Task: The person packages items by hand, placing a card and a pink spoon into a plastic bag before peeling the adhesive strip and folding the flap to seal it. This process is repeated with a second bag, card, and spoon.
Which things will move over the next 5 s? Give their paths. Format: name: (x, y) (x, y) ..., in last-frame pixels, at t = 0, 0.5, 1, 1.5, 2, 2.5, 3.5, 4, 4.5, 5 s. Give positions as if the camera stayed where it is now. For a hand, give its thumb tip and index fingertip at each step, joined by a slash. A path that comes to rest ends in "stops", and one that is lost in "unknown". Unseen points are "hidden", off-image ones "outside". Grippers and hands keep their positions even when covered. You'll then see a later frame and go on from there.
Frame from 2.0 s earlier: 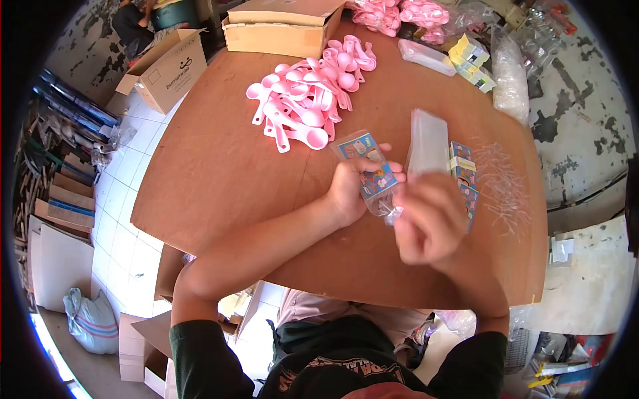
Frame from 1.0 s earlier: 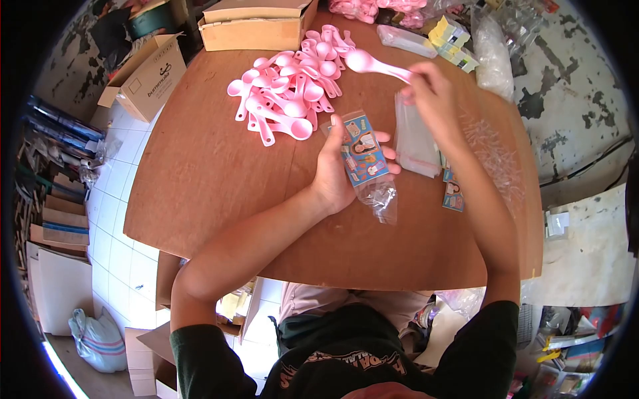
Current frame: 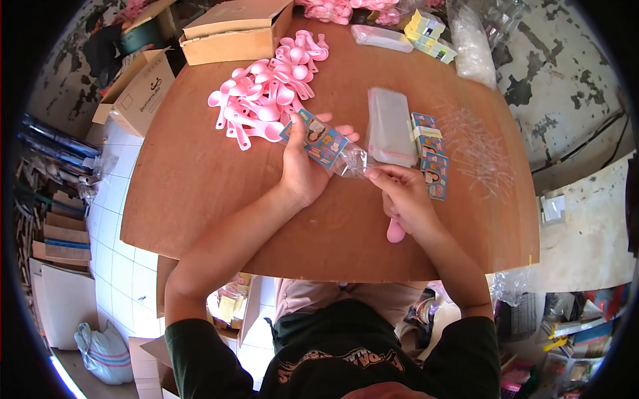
clear plastic bag: (332, 150) (326, 145) (328, 149) (330, 153) (332, 154) (324, 146) (336, 159) (346, 171) (344, 174) (326, 154)
blue printed card: (316, 138) (311, 135) (310, 138) (311, 138) (316, 143) (305, 136) (318, 147) (328, 154) (343, 169) (399, 183)
pink plastic spoon: (396, 217) (394, 210) (406, 216) (391, 158) (379, 158) stops
left hand: (289, 113)/(328, 119) (284, 113)/(321, 118) (282, 112)/(318, 119) (280, 111)/(321, 120) (285, 114)/(324, 123) (274, 111)/(310, 116) (289, 115)/(329, 125) (299, 119)/(342, 134) (292, 116)/(329, 132) (267, 105)/(301, 118)
right hand: (372, 176)/(370, 180) (373, 176)/(364, 167) (390, 171)/(383, 173) (383, 122)/(382, 111) (354, 169)/(345, 170) (378, 180)/(372, 167) (348, 179)/(331, 157) (349, 182)/(338, 164) (368, 185)/(359, 177) (415, 188)/(415, 169)

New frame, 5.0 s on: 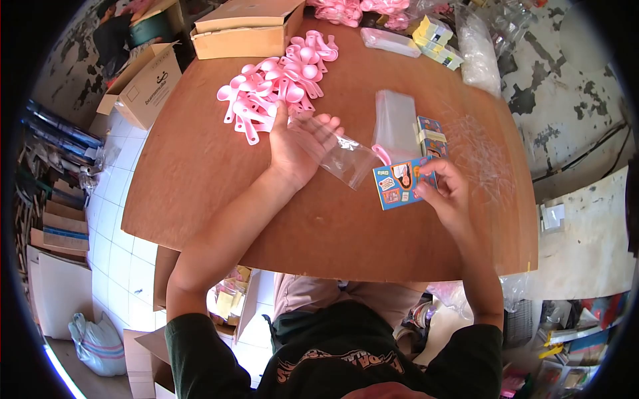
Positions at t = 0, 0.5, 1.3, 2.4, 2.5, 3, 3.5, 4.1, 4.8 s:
clear plastic bag: (334, 152) (334, 152) (323, 152) (329, 152) (332, 153) (331, 148) (296, 175) (339, 192) (350, 215)
blue printed card: (405, 183) (399, 194) (366, 187) (352, 172) (350, 169) (355, 169) (349, 185) (352, 201) (355, 218)
left hand: (279, 101)/(311, 115) (276, 98)/(308, 113) (277, 98)/(312, 111) (316, 110)/(335, 115) (321, 114)/(332, 112) (349, 144)/(322, 101) (329, 171)/(290, 141) (358, 196)/(350, 170) (346, 201)/(339, 169)
right hand: (420, 189)/(422, 170) (396, 199)/(391, 185) (376, 197)/(368, 186) (374, 189)/(376, 154) (373, 185)/(376, 152) (378, 181)/(386, 149) (377, 192)/(383, 160) (382, 218)/(382, 208) (379, 228)/(372, 220)

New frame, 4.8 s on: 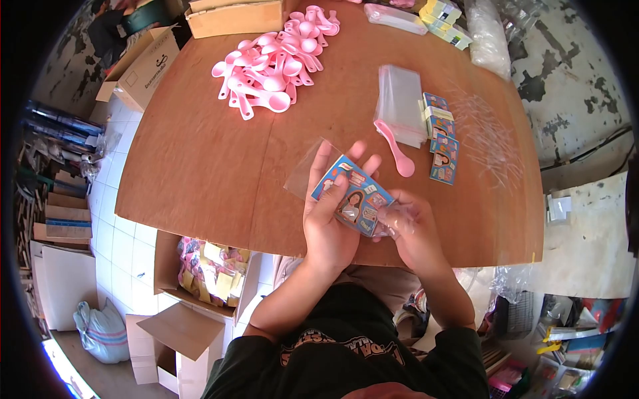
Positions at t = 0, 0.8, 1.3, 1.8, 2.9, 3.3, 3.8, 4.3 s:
clear plastic bag: (347, 194) (341, 203) (345, 201) (345, 196) (349, 193) (352, 209) (360, 212) (332, 219)
blue printed card: (352, 197) (345, 203) (337, 195) (340, 191) (340, 181) (338, 192) (344, 198) (318, 187)
left hand: (342, 177)/(336, 143) (336, 183)/(338, 151) (333, 186)/(340, 155) (344, 187)/(355, 160) (351, 189)/(367, 165) (337, 188)/(351, 158) (351, 193)/(360, 161) (311, 169)/(335, 154)
right hand: (380, 208)/(372, 199) (373, 226)/(379, 207) (366, 226)/(372, 212) (367, 226)/(384, 214) (372, 218)/(369, 202) (364, 225)/(369, 203) (373, 215)/(364, 213) (364, 244)/(370, 237)

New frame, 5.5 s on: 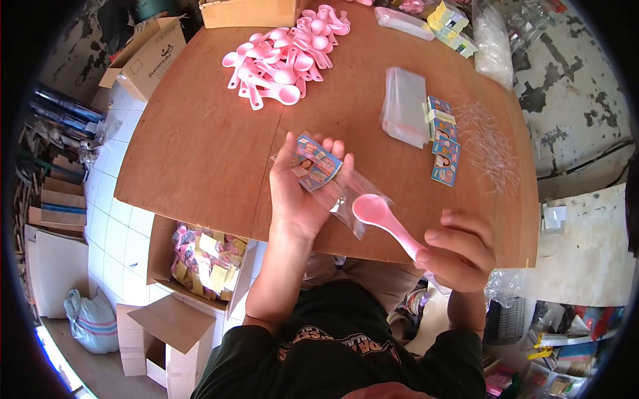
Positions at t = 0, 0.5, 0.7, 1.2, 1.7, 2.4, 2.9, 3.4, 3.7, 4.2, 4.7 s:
clear plastic bag: (334, 185) (399, 161) (439, 160) (422, 212) (426, 236) (403, 187) (390, 186) (362, 196) (355, 199) (355, 200) (350, 198)
blue printed card: (313, 163) (344, 189) (360, 202) (407, 244) (399, 234) (388, 218) (380, 209) (358, 217) (351, 215) (349, 213) (346, 210)
pink plastic spoon: (389, 224) (434, 172) (442, 168) (417, 229) (420, 252) (402, 202) (396, 193) (381, 185) (373, 182) (369, 181) (366, 178)
left hand: (291, 137)/(313, 140) (308, 150)/(328, 144) (347, 160)/(330, 126) (412, 196)/(422, 183) (405, 228)/(426, 215) (376, 184)/(378, 159) (375, 176)/(378, 159) (348, 170)/(348, 161) (334, 165)/(340, 158) (326, 173)/(341, 166) (333, 176)/(335, 164)
right hand: (414, 255)/(419, 254) (453, 198)/(457, 180) (463, 159)/(459, 147) (447, 199)/(445, 185) (456, 212)/(460, 203) (487, 168)/(483, 160) (425, 197)/(422, 172) (395, 178)/(384, 167) (385, 176)/(376, 166) (383, 180)/(373, 177) (367, 196)/(371, 175)

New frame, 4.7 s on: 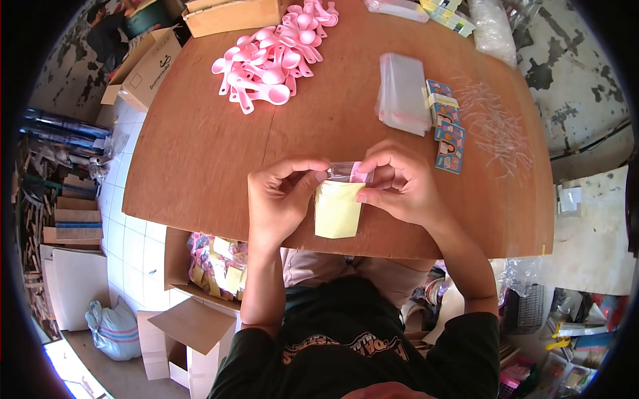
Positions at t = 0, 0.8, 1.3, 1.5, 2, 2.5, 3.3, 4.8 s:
clear plastic bag: hidden (402, 91) (403, 91) (381, 142) (387, 174) (327, 150) (345, 157) (361, 170)
blue printed card: hidden hidden hidden hidden (456, 144) (452, 132) (414, 187) (380, 187)
blue printed card: hidden hidden hidden hidden hidden (452, 134) (428, 142) (428, 142)
left hand: (323, 176)/(323, 162) (250, 295)/(252, 277) (337, 250)/(346, 209) (351, 190)/(355, 162) (358, 184)/(384, 180) (328, 174)/(339, 161) (343, 158)/(354, 155) (366, 171)/(380, 165)
right hand: (360, 194)/(363, 171) (417, 106)/(417, 102) (418, 111)/(418, 113) (399, 170)/(398, 164) (402, 197)/(398, 184) (457, 147)/(466, 140) (435, 173)/(430, 163) (404, 174)/(410, 163)

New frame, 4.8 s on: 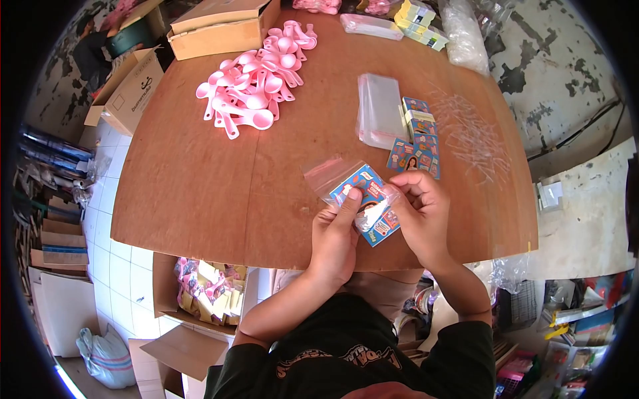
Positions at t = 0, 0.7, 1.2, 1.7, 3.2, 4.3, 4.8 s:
clear plastic bag: (347, 190) (332, 183) (345, 205) (340, 203) (278, 214) (316, 224) (311, 217)
blue printed card: (367, 204) (350, 195) (335, 204) (332, 206) (243, 203) (283, 208) (278, 204)
left hand: (352, 190)/(365, 184) (352, 196)/(361, 182) (332, 189)/(330, 163) (354, 205)/(356, 178) (240, 195)/(244, 173) (279, 197)/(287, 175) (274, 190)/(279, 168)
right hand: (387, 191)/(393, 180) (384, 208)/(387, 183) (372, 220)/(372, 193) (372, 218)/(373, 194) (311, 91)/(314, 89) (371, 68)/(387, 77) (389, 108)/(396, 105)

